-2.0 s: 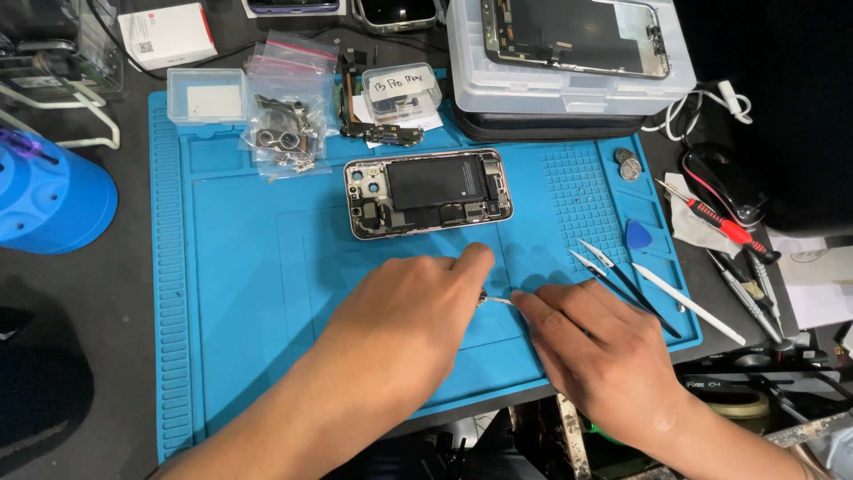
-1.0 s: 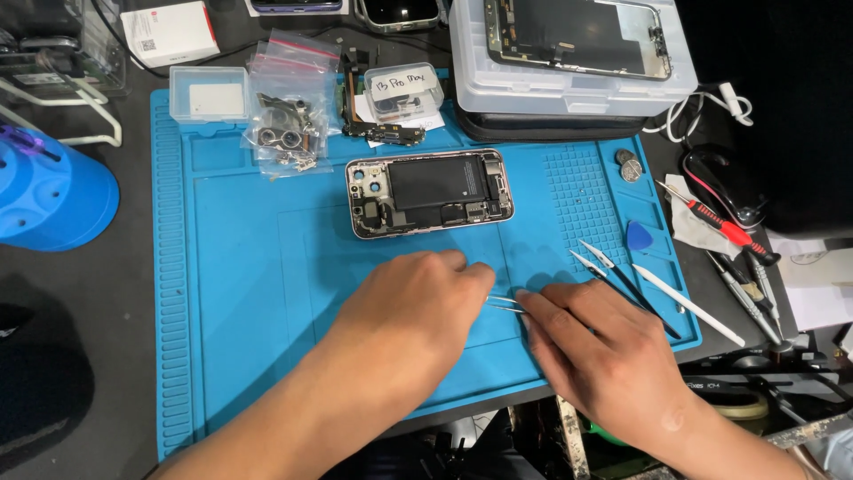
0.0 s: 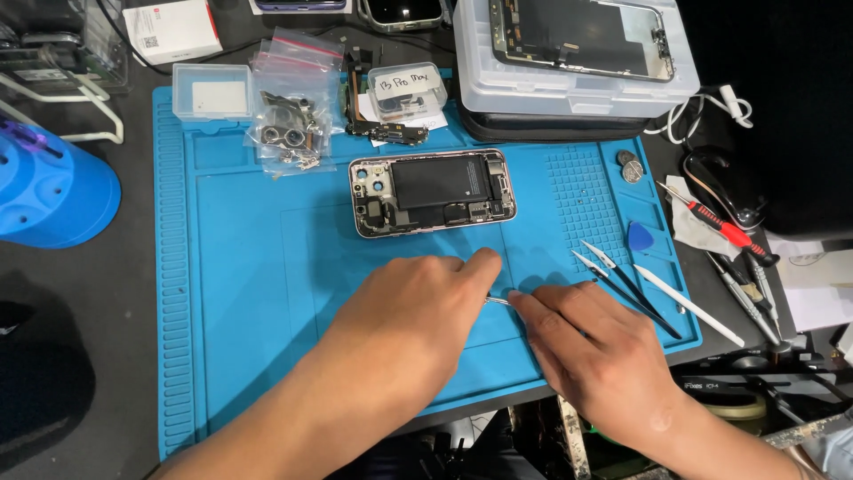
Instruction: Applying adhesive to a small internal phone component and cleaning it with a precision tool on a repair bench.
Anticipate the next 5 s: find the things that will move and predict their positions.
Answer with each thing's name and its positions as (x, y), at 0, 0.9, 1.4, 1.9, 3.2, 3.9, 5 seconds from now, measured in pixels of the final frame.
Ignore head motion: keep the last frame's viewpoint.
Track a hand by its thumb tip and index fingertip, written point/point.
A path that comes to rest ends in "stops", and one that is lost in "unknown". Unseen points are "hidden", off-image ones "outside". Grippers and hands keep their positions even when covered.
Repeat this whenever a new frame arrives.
left hand: (417, 320)/(457, 310) (413, 324)/(458, 309) (415, 321)/(457, 311) (416, 322)/(458, 310) (438, 320)/(452, 321) (420, 323)/(465, 301) (428, 322)/(464, 322)

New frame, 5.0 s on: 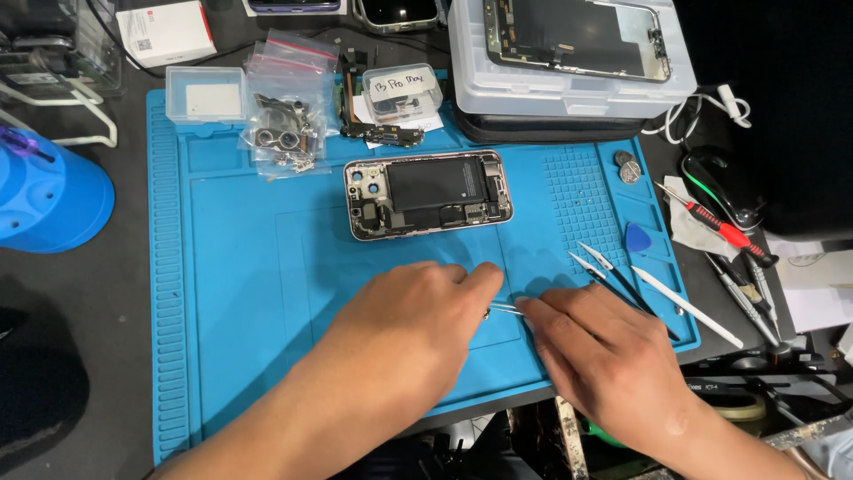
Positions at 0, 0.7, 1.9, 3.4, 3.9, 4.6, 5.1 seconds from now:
left hand: (425, 325)/(461, 324) (422, 324)/(441, 337) (409, 323)/(452, 320) (418, 331)/(457, 323) stops
right hand: (535, 328)/(525, 306) (533, 329)/(523, 305) (535, 310)/(509, 299) stops

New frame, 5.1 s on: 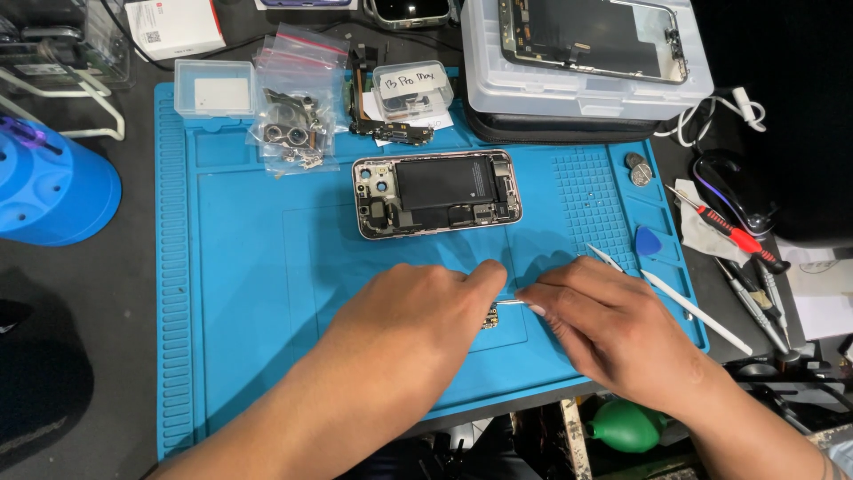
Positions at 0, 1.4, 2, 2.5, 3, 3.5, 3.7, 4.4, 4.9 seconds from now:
metal precision tweezers: (518, 303) (568, 272) (748, 103) (712, 92) (695, 91) (758, 112) (758, 110) (761, 104) (559, 294)
small black adhesive gasket: hidden (529, 270) hidden hidden hidden hidden hidden hidden (504, 266)
left hand: (426, 328)/(468, 318) (438, 327)/(472, 306) (424, 323)/(463, 311) (417, 324)/(460, 315) (426, 321)/(457, 313) (446, 319)/(461, 312) (450, 322)/(463, 313) (473, 337)/(470, 305) (507, 308)/(486, 278)
right hand: (545, 310)/(518, 296) (587, 287)/(571, 270) (791, 119)/(767, 105) (781, 128)/(731, 87) (768, 163)/(708, 90) (800, 171)/(702, 96) (805, 160)/(702, 91) (790, 137)/(806, 27) (550, 313)/(551, 291)

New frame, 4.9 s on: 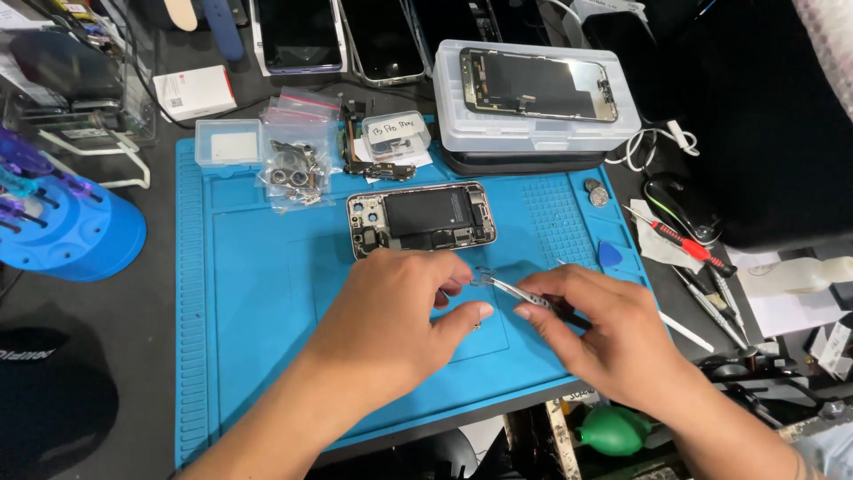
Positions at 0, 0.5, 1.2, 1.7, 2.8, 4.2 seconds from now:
metal precision tweezers: (530, 297) (538, 311) (537, 306) (538, 299) (557, 285) (633, 116)
L-shaped phone logic board: (452, 323) (434, 325) stops
small black adhesive gasket: (481, 276) (490, 281) (487, 284) (495, 287) (519, 267) hidden
left hand: (486, 312)/(468, 288) (480, 294)/(485, 302) (474, 294)/(475, 314) (484, 299)/(484, 312) (493, 305)/(484, 270) (497, 312)/(483, 273)
right hand: (523, 314)/(523, 295) (522, 319)/(527, 304) (527, 314)/(537, 309) (547, 315)/(517, 283) (557, 299)/(541, 282) (699, 166)/(640, 110)

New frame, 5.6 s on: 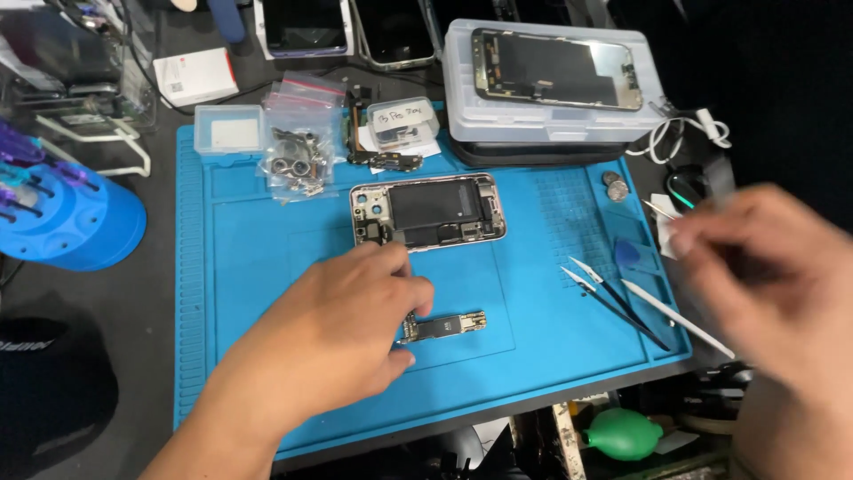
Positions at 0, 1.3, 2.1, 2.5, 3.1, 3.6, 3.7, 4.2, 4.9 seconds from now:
metal precision tweezers: (666, 216) (686, 115) (490, 210) (487, 213) (552, 255) (522, 361) (529, 368) (549, 352) (543, 314)
L-shaped phone logic board: (437, 327) (437, 327) (437, 327) (437, 327) (437, 327) (444, 332) (443, 331) (454, 312) (450, 311)
left hand: (398, 362)/(407, 326) (430, 360)/(424, 307) (441, 267)/(421, 194) (452, 278)/(430, 212) (426, 345)/(439, 284) (410, 344)/(409, 304) (406, 341)/(393, 305) (424, 340)/(392, 356) (406, 315)/(412, 324)
right hand: (677, 237)/(671, 230) (726, 133)/(700, 114) (508, 227)/(463, 196) (502, 230)/(460, 202) (563, 278)/(549, 243) (506, 372)/(484, 338) (505, 381)/(483, 336) (513, 367)/(490, 345) (565, 333)/(536, 300)

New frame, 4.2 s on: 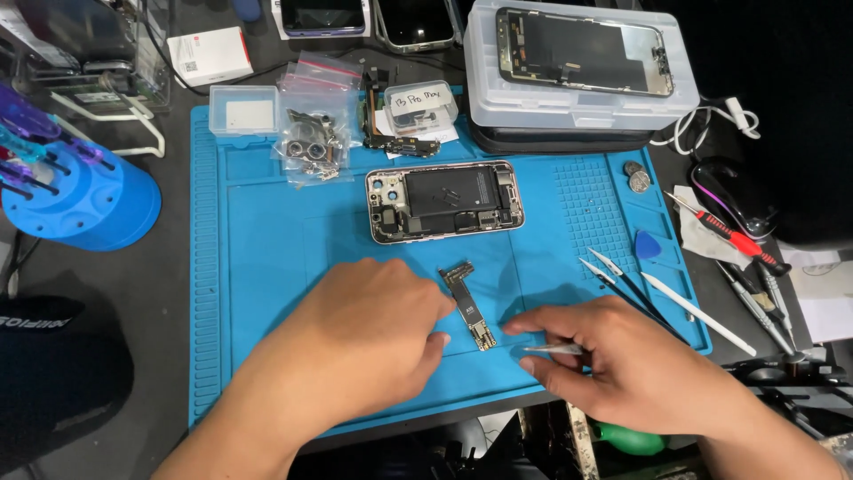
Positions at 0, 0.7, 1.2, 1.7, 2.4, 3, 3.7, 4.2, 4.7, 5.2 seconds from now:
metal precision tweezers: (562, 349) (558, 311) (540, 316) stops
left hand: (434, 335)/(402, 350) (417, 308)/(422, 318) (447, 309)/(431, 314) (447, 311)/(429, 314) (445, 311)/(430, 314) (430, 307)/(426, 325) (417, 315)/(422, 331) (415, 313)/(422, 330) (415, 314)/(426, 329) (417, 313)/(430, 326)
right hand: (525, 364)/(502, 341) (581, 331)/(551, 296) (535, 330)/(518, 308) (533, 329)/(512, 304) stops

